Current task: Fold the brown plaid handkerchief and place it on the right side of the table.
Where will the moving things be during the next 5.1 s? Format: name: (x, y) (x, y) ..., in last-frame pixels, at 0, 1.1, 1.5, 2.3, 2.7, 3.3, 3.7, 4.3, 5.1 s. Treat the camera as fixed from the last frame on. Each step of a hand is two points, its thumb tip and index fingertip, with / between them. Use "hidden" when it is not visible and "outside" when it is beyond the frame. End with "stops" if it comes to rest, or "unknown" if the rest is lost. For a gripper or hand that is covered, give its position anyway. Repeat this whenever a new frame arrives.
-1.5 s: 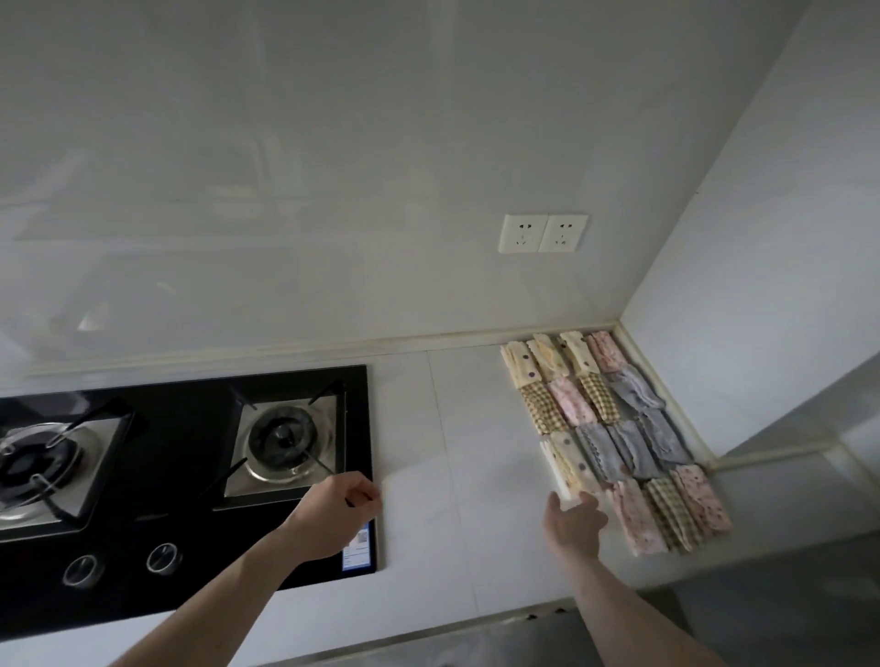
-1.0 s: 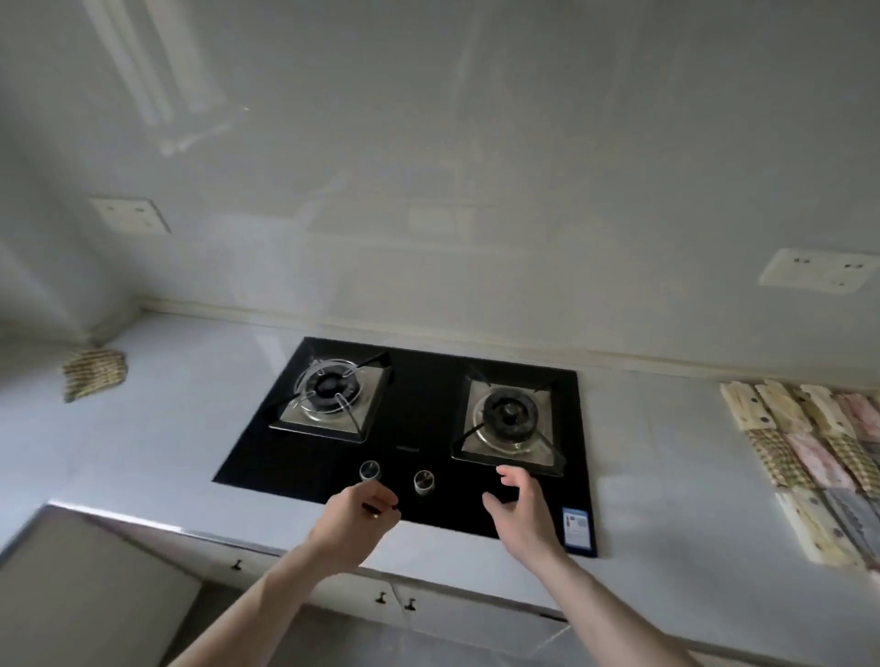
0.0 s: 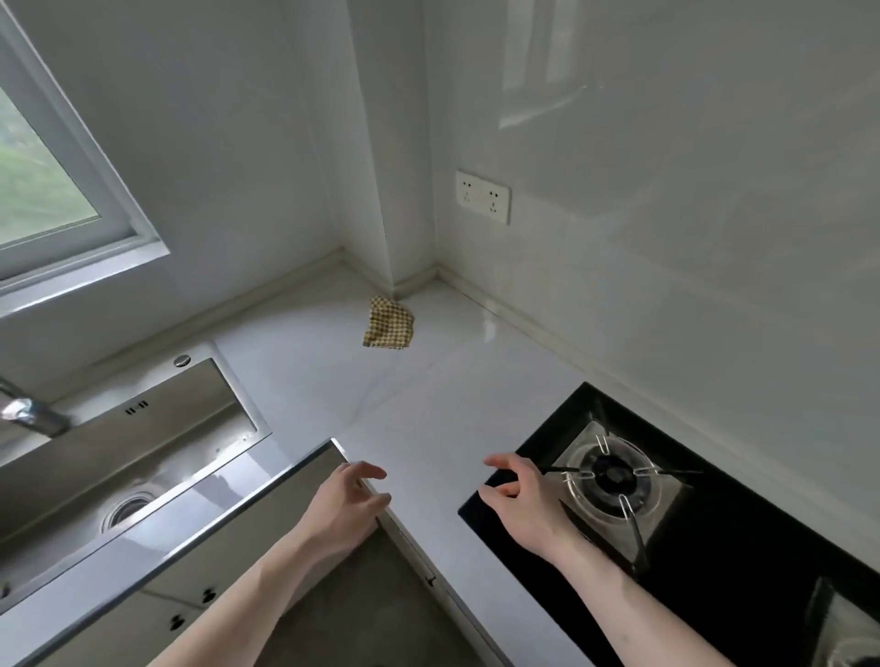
brown plaid handkerchief: (389, 325) (385, 318) (380, 320) (354, 353) (379, 345) (358, 360) (340, 362) (404, 355) (397, 422)
left hand: (387, 495)/(387, 477) (378, 351)/(383, 343) (371, 323)/(375, 325) (354, 322)/(366, 318) (357, 319)/(371, 313) (363, 323)/(347, 322) (362, 330)/(352, 331) (360, 343)/(353, 333) (366, 390)/(368, 394)
right hand: (484, 484)/(484, 461) (415, 393)/(426, 383) (398, 394)/(408, 384) (336, 362)/(351, 358) (391, 342)/(386, 339) (377, 360)/(384, 360) (370, 359)/(375, 360) (425, 373)/(427, 370) (431, 443)/(437, 437)

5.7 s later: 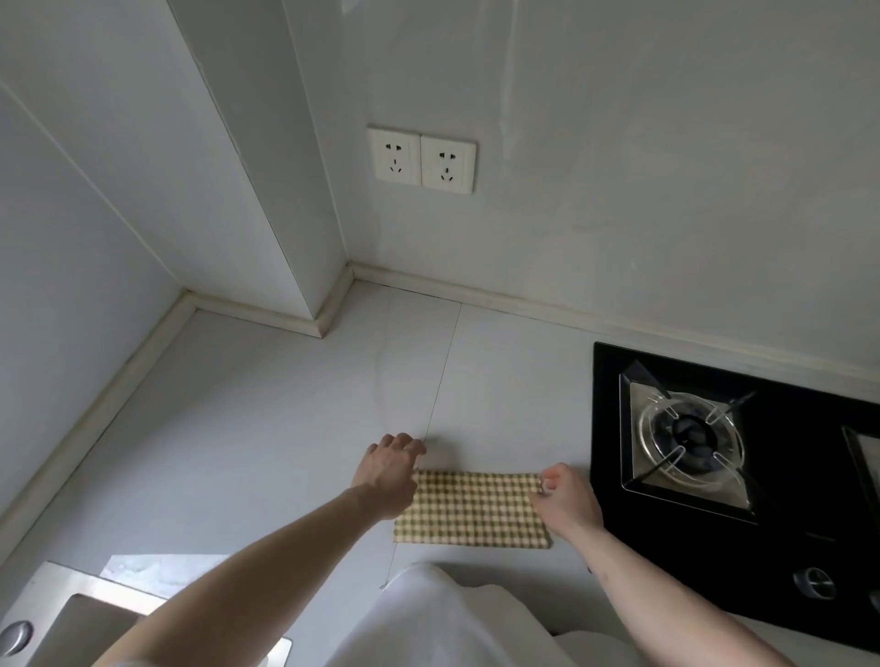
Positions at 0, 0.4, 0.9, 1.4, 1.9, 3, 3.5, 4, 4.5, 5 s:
brown plaid handkerchief: (473, 507) (472, 507) (492, 515) (467, 526) (468, 506) (479, 542) (481, 539) (479, 540) (481, 542) (518, 569)
left hand: (409, 475)/(425, 450) (436, 550)/(455, 523) (423, 559)/(449, 526) (426, 576)/(445, 524) (412, 573)/(439, 528) (462, 517)/(470, 510) (450, 511)/(464, 508) (447, 546)/(461, 530) (462, 553)/(465, 552) (504, 557)/(506, 561)
right hand: (533, 495)/(542, 480) (519, 518)/(539, 514) (542, 518)/(541, 510) (478, 522)/(487, 520) (439, 533)/(447, 528) (501, 523)/(502, 503) (507, 521)/(498, 511) (502, 557)/(496, 553) (502, 577)/(493, 560) (532, 586)/(548, 571)

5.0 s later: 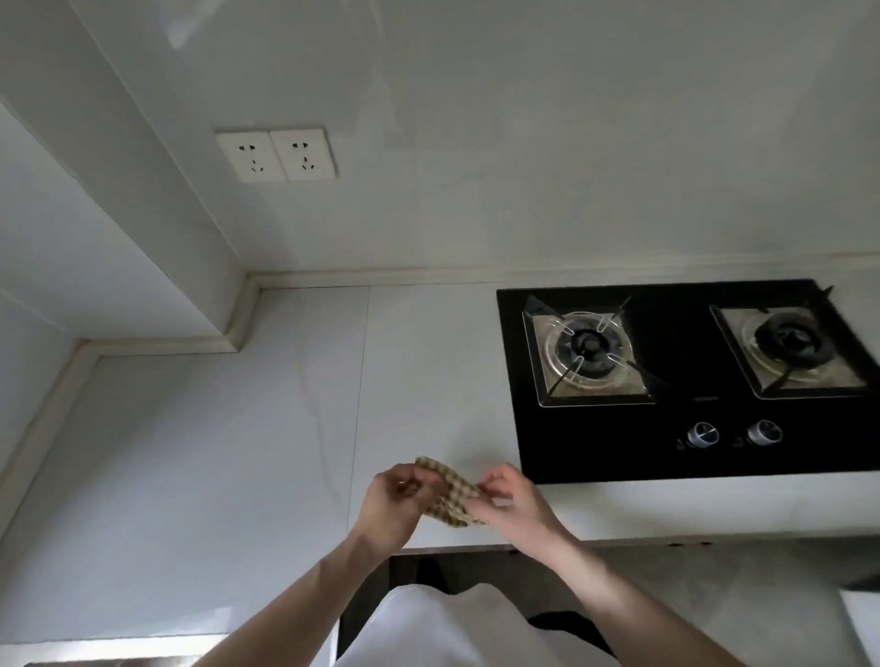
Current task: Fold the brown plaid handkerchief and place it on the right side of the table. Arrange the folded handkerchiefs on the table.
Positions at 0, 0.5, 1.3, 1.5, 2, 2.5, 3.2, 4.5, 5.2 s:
brown plaid handkerchief: (450, 492) (713, 517) outside outside outside outside outside outside outside
left hand: (436, 485)/(438, 488) (675, 489)/(689, 493) outside outside outside outside outside outside outside
right hand: (463, 501)/(478, 486) (722, 536)/(721, 525) outside outside outside outside outside outside outside

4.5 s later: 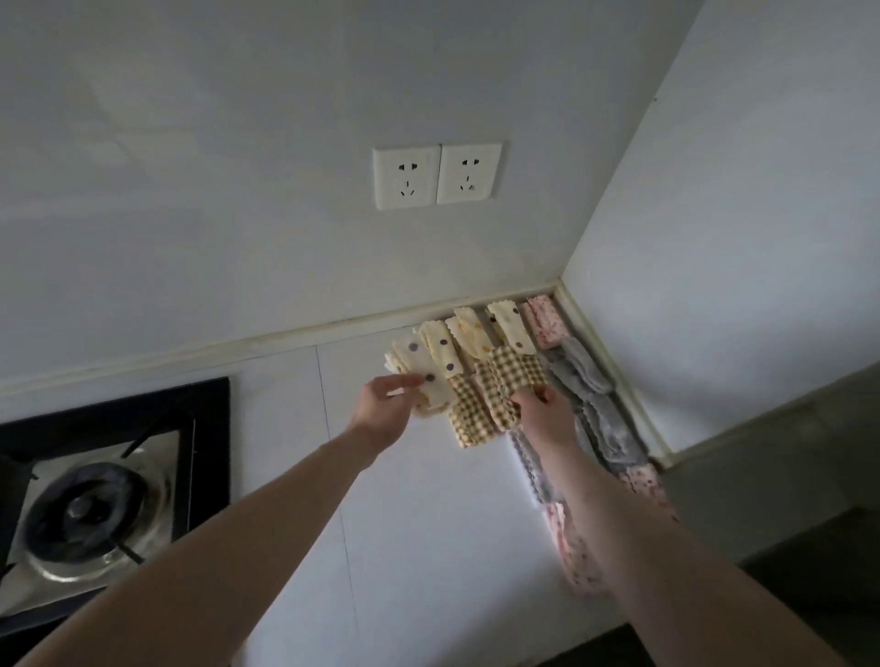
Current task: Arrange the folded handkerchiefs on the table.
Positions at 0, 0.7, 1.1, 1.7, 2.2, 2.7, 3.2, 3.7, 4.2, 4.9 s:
brown plaid handkerchief: (512, 384) (471, 321) stops
cream polka-dot handkerchief: (419, 373) (442, 329) (444, 328) (452, 329) stops
gray patterned handkerchief: (532, 468) (532, 468) (532, 468) (532, 468) (546, 461) (512, 334) (520, 306) (511, 303) (511, 314) (511, 314)
pink floral handkerchief: (573, 547) (573, 547) (573, 547) (573, 547) (562, 551) (570, 369) (557, 303) (543, 311) stops
gray handkerchief: (576, 450) (576, 450) (576, 450) (576, 450) (576, 450) (576, 450) (576, 450) (576, 450) (580, 448) (517, 504)
brown plaid handkerchief: (617, 531) (617, 531) (617, 531) (617, 531) (617, 531) (617, 531) (617, 531) (617, 531) (617, 531) (588, 545)
left hand: (417, 394)/(426, 377) (434, 341)/(436, 334) (436, 340)/(430, 338) (535, 487)/(538, 464) (543, 487)/(549, 470) (510, 350)/(518, 339) (513, 315)/(525, 311) (517, 330)/(526, 315) (584, 464)/(584, 435) (501, 511)/(516, 507)
right hand: (519, 402)/(516, 407) (483, 324)/(487, 315) (481, 328)/(488, 316) (586, 482)/(589, 481) (568, 521)/(574, 537) (576, 359)/(574, 363) (557, 299)/(560, 298) (563, 311)/(563, 302) (641, 442)/(640, 434) (588, 530)/(598, 530)

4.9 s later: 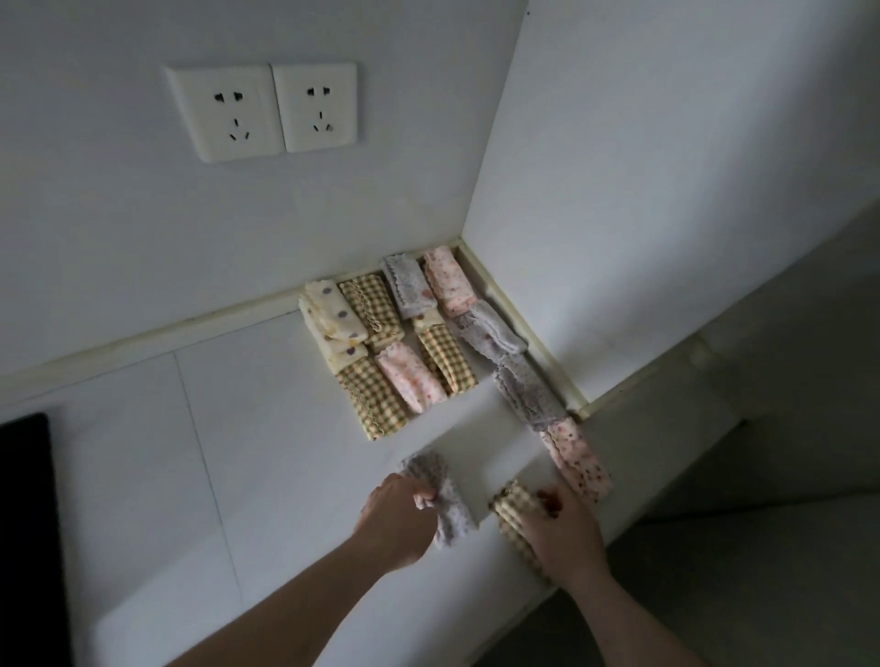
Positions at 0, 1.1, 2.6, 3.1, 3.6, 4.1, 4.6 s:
gray handkerchief: (440, 495) (326, 285) (337, 280) stops
brown plaid handkerchief: (520, 520) (378, 277) (375, 270) stops
brown plaid handkerchief: (371, 397) (371, 397) (365, 401) (361, 334) (404, 269) (428, 274) (432, 274)
brown plaid handkerchief: (447, 358) (447, 358) (450, 355) (453, 253) (453, 257) (460, 240) (460, 240)
left hand: (422, 509)/(439, 498) (316, 295)/(331, 280) (358, 402)/(360, 401) (352, 335)/(352, 333) (395, 264)/(378, 259) (418, 271)/(425, 267) (421, 262)/(408, 253)
right hand: (517, 506)/(527, 503) (387, 282)/(378, 281) (464, 378)/(468, 379) (454, 274)/(459, 275) (465, 291)/(476, 285) (492, 350)/(491, 335) (500, 333)/(506, 314)

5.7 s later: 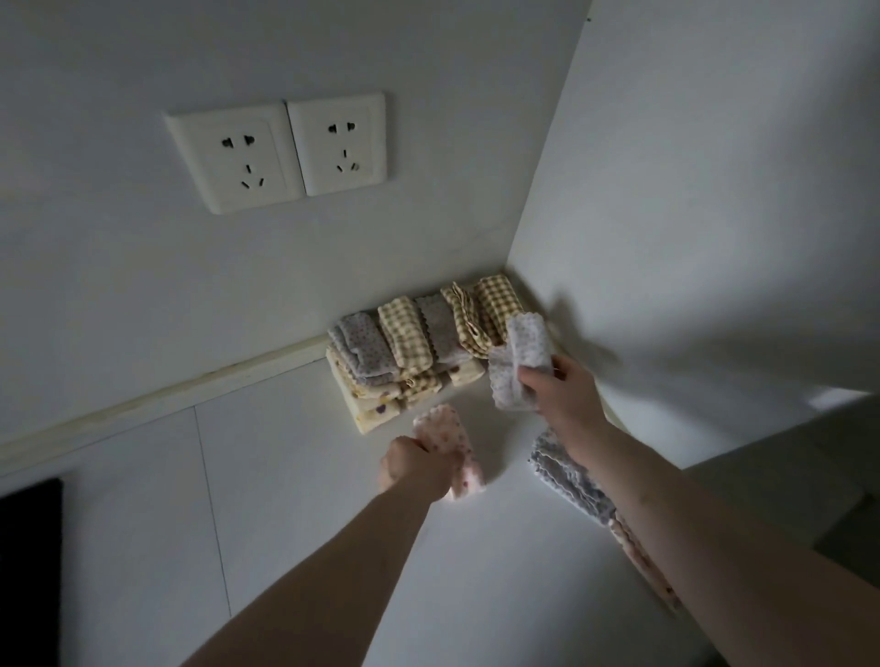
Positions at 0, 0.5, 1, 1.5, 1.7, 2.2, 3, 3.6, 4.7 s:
brown plaid handkerchief: (470, 318) (470, 318) (470, 318) (470, 318) (470, 318) (470, 318) (491, 287) (494, 295) (499, 308)
brown plaid handkerchief: (502, 300) (502, 300) (502, 300) (502, 300) (502, 300) (502, 300) (502, 300) (521, 285) (521, 297)
light gray handkerchief: (521, 360) (468, 300) (442, 306) (439, 307) (442, 305) (438, 310) (449, 299) (448, 305) (455, 306)
pink floral handkerchief: (448, 448) (404, 398) (379, 327) (382, 324) (388, 326) (379, 319) (377, 332) stops
left hand: (457, 457)/(436, 456) (407, 394)/(401, 387) (367, 316)/(349, 317) (401, 337)/(355, 317) (413, 350)/(382, 340) (400, 344)/(385, 337) (448, 342)/(455, 312) (441, 369)/(453, 323) (480, 411)/(484, 358)
right hand: (518, 375)/(520, 360) (471, 309)/(473, 305) (440, 327)/(459, 302) (451, 312)/(455, 305) (451, 321)/(455, 313) (449, 332)/(453, 311) (479, 333)/(478, 326) (514, 327)/(528, 318) (601, 449)/(588, 423)

